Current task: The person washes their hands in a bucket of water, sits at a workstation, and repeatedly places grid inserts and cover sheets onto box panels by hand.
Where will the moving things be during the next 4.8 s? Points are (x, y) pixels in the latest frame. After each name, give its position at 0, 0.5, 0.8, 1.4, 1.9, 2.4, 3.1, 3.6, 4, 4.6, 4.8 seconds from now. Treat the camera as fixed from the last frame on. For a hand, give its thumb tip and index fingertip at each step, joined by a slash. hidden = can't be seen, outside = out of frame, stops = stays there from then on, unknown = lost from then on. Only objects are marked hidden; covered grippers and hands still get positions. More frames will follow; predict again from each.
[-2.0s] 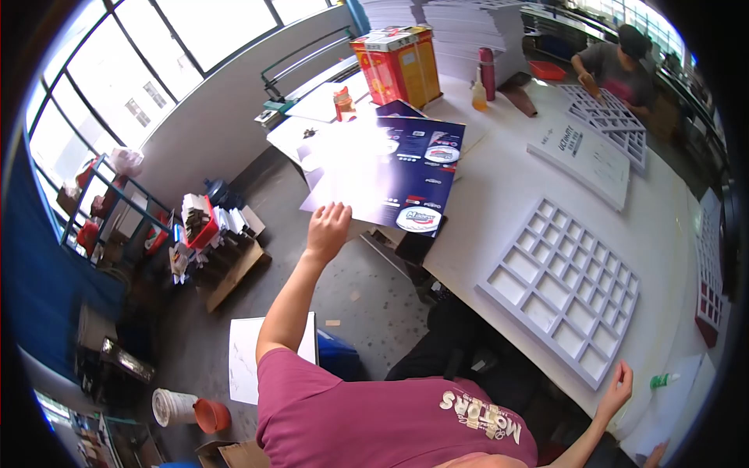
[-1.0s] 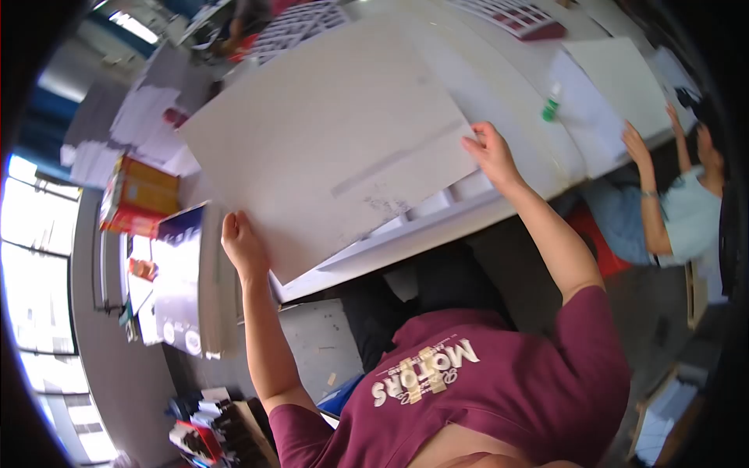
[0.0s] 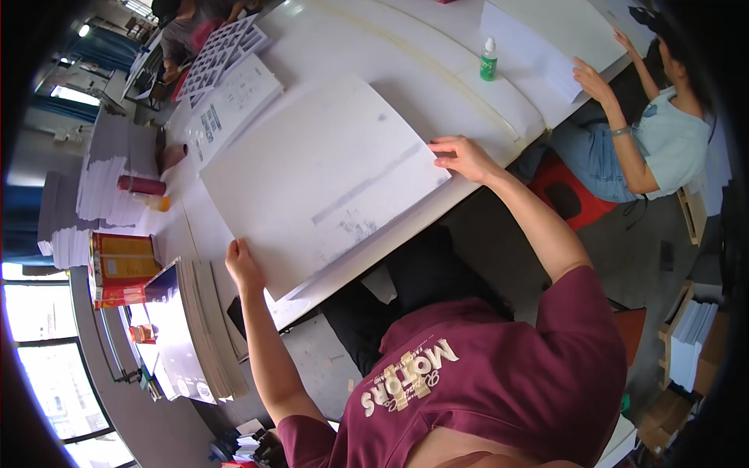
left hand: (239, 237)/(248, 239) (241, 237)/(249, 239) (244, 242)/(252, 244) (251, 242)/(251, 239) (254, 244)/(251, 239) (257, 243)/(253, 239) (259, 244)/(253, 239) (259, 246)/(254, 232) (257, 245)/(253, 235) (207, 295)/(219, 257) (204, 314)/(203, 269)
right hand: (435, 162)/(429, 147) (437, 164)/(432, 146) (425, 196)/(408, 172) (414, 239)/(382, 217) (412, 241)/(380, 217) (410, 133)/(410, 122) (404, 125)/(406, 119) (350, 97)/(357, 86) (246, 201)/(235, 189) (295, 231)/(272, 204) (294, 225)/(271, 206)

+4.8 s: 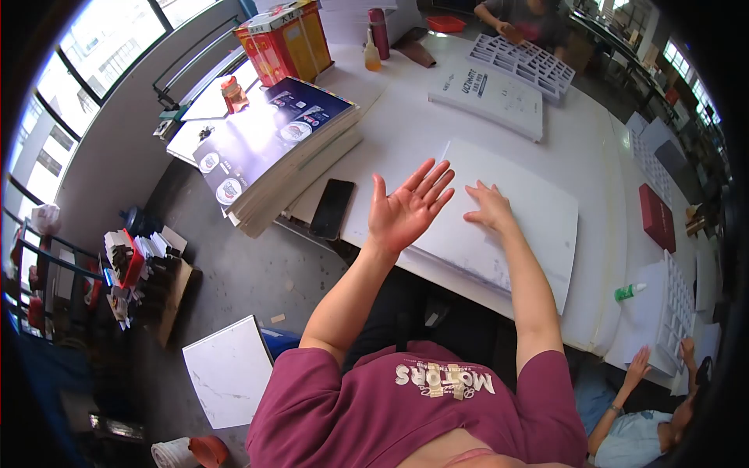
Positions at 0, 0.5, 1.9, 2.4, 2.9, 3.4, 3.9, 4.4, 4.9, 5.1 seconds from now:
left hand: (374, 172)/(433, 159) (357, 193)/(437, 194) (370, 227)/(380, 240) (381, 242)/(387, 236) (351, 255)/(364, 251) (354, 267)/(359, 256) (362, 269)/(367, 257) (370, 264)/(374, 254) (367, 261)/(373, 255) (374, 258)/(376, 251)
right hand: (468, 217)/(470, 187) (435, 218)/(436, 203) (386, 285)/(373, 242) (441, 223)/(368, 235) (416, 227)/(344, 263) (404, 222)/(340, 264) (404, 223)/(342, 266) (406, 223)/(347, 259) stops

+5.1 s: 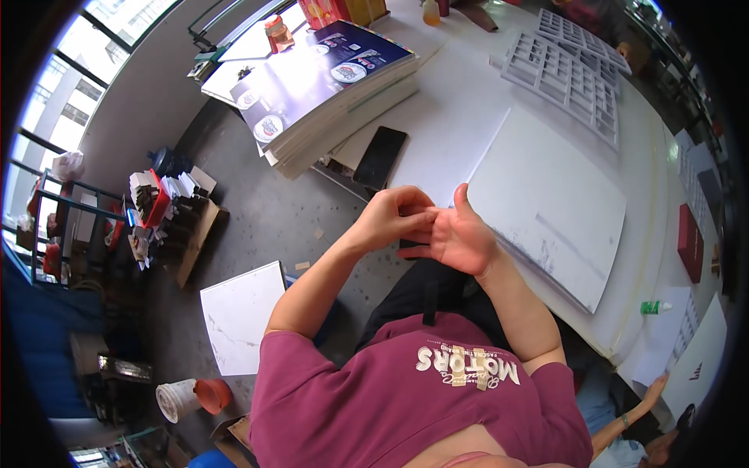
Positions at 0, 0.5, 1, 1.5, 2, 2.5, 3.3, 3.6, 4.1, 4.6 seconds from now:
left hand: (429, 216)/(431, 209) (419, 213)/(428, 205) (425, 212)/(434, 200) (404, 186)/(405, 183) (482, 216)/(474, 215) (477, 222)/(473, 221) (487, 219)/(485, 190) (485, 216)/(484, 199) (483, 217)/(478, 202) (478, 222)/(476, 207)
right hand: (470, 181)/(400, 209) (473, 180)/(402, 206) (483, 179)/(407, 204) (499, 182)/(422, 195) (493, 186)/(450, 178) (507, 187)/(457, 172) (552, 185)/(484, 154) (558, 188)/(488, 155) (549, 185)/(483, 157) (542, 187)/(477, 161)

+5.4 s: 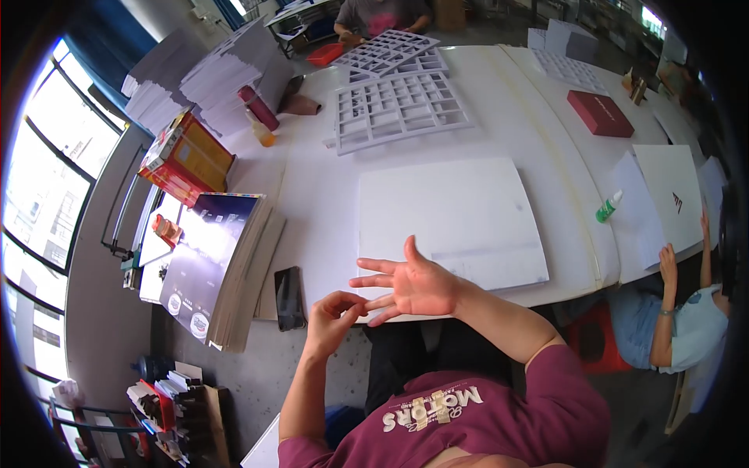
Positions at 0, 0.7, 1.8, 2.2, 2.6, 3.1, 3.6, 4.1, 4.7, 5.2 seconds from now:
white grid insert: (399, 109) (394, 108) (439, 220) (448, 229) (452, 228) (444, 225) stops
printed cover sheet with white back: (206, 263) (206, 263) (206, 263) (206, 263) (206, 263) (206, 263) (206, 263) (208, 262) (221, 256) (227, 256)
left hand: (360, 308)/(361, 304) (312, 298)/(315, 306) (329, 308)/(344, 303) (341, 300)/(343, 290) (345, 296)/(353, 293) (345, 297)/(357, 296) (249, 301)/(244, 296) (203, 340)/(205, 341) (230, 355)/(204, 318) (212, 332)/(206, 317)
right hand: (415, 231)/(356, 267) (424, 138)/(421, 129) (482, 288)/(481, 279) (523, 266)/(535, 240) (559, 270)/(549, 284) (557, 274)/(549, 273) (587, 252)/(574, 251) (574, 237)/(566, 229) (560, 256)/(556, 248) (530, 253)/(526, 245)

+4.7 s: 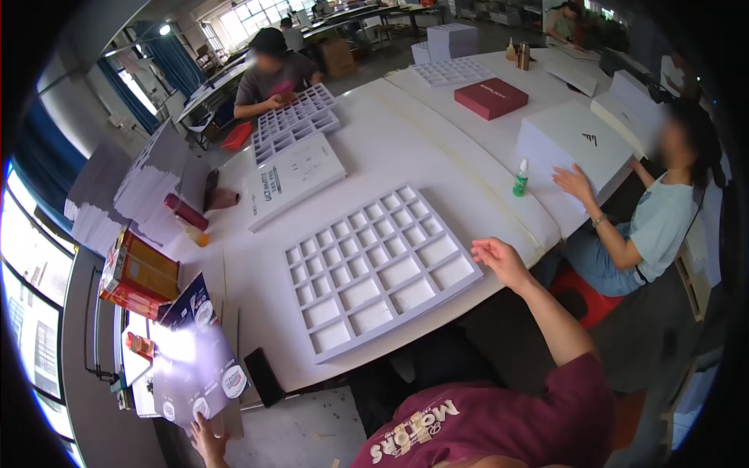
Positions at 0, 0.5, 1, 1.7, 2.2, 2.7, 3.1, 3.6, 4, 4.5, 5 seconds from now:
printed cover sheet with white back: (193, 357) (198, 355) (155, 249) (347, 244) (359, 254) (362, 266) (367, 272) (366, 272) (369, 273) stops
left hand: (231, 441)/(196, 414) (207, 425)/(197, 413) (96, 311)/(91, 304) (268, 318)/(271, 317) (287, 323)/(290, 322) (291, 327)/(294, 325) (294, 327)/(299, 326) (295, 327)/(297, 324) (303, 330)/(294, 319) (308, 333)/(295, 317) (306, 337)/(296, 322)
right hand: (478, 250)/(474, 244) (444, 261)/(441, 256) (402, 261)/(394, 256) (465, 238)/(463, 234) (469, 264)/(464, 242) (468, 266)/(463, 244) (468, 265)/(462, 245) (467, 264)/(462, 244) (471, 261)/(462, 242) (471, 260)/(463, 241) (468, 265)/(461, 245)

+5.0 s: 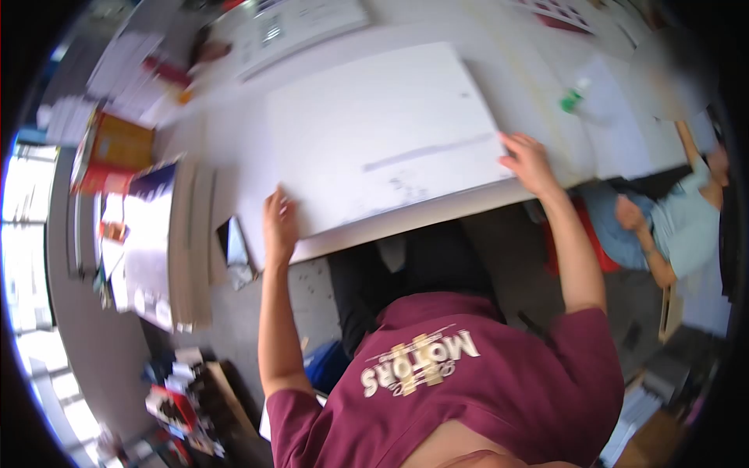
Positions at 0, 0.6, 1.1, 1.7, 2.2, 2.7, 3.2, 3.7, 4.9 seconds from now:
printed cover sheet with white back: (380, 140) (407, 135) (407, 130) (392, 135) (395, 131) (378, 129) (347, 137) (381, 138) (353, 158)
left hand: (290, 205)/(281, 185) (291, 200)/(287, 178) (292, 199)/(289, 180) (291, 202)/(286, 185) (293, 203)/(289, 183) (295, 203)/(285, 179) (292, 205)/(278, 183) (284, 237)/(273, 220) (244, 230)/(309, 176)
right hand: (503, 160)/(501, 134) (510, 158)/(510, 138) (502, 159)/(499, 145) (453, 63)/(463, 61) (454, 64)/(451, 59) (431, 59)/(428, 49) (286, 107)/(272, 103) (427, 67)/(417, 55) (419, 192)/(407, 177)

